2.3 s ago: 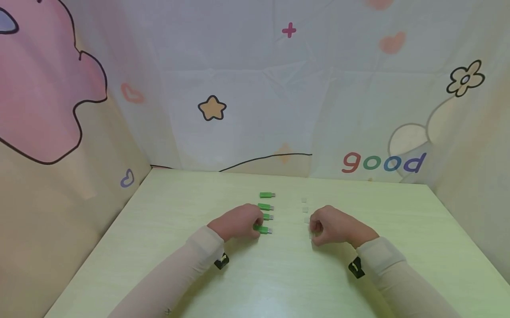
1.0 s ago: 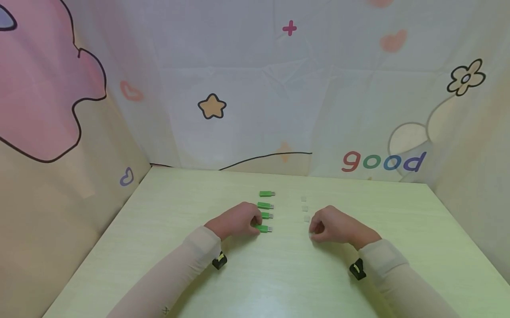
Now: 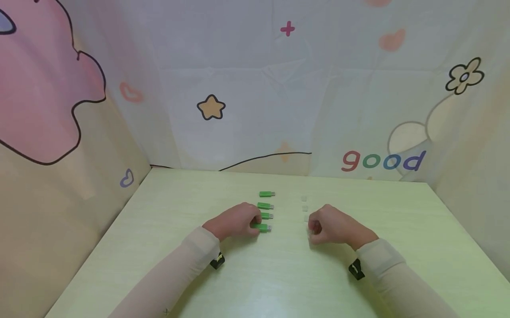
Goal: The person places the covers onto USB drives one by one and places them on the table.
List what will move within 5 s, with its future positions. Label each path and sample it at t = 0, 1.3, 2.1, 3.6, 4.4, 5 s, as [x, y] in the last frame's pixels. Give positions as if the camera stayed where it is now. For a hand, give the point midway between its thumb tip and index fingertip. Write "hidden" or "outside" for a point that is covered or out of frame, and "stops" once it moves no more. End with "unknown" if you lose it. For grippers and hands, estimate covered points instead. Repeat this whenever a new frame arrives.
green USB drive: [262, 228] [268, 224] [272, 226] [276, 228] stops
clear plastic USB cap: [310, 232] [305, 228] [298, 229] [291, 230] stops
left hand: [258, 225] [265, 223] [267, 225] [272, 227] stops
right hand: [310, 231] [303, 227] [296, 228] [291, 229] stops

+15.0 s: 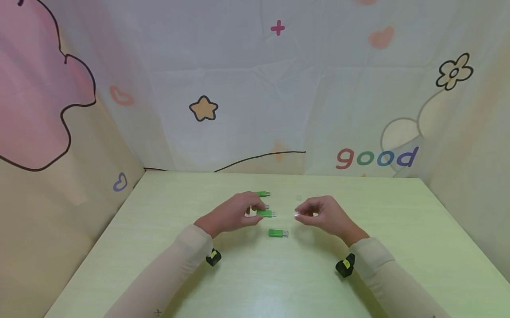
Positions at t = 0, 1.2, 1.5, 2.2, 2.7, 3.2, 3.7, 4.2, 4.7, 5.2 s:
clear plastic USB cap: [296, 214] [290, 218] [290, 218] [287, 217] [287, 217] [286, 217] stops
left hand: [264, 212] [270, 216] [271, 217] [271, 217] [271, 217] [271, 217] [271, 217] [272, 217] stops
right hand: [294, 213] [289, 217] [288, 217] [286, 217] [286, 217] [285, 217] stops

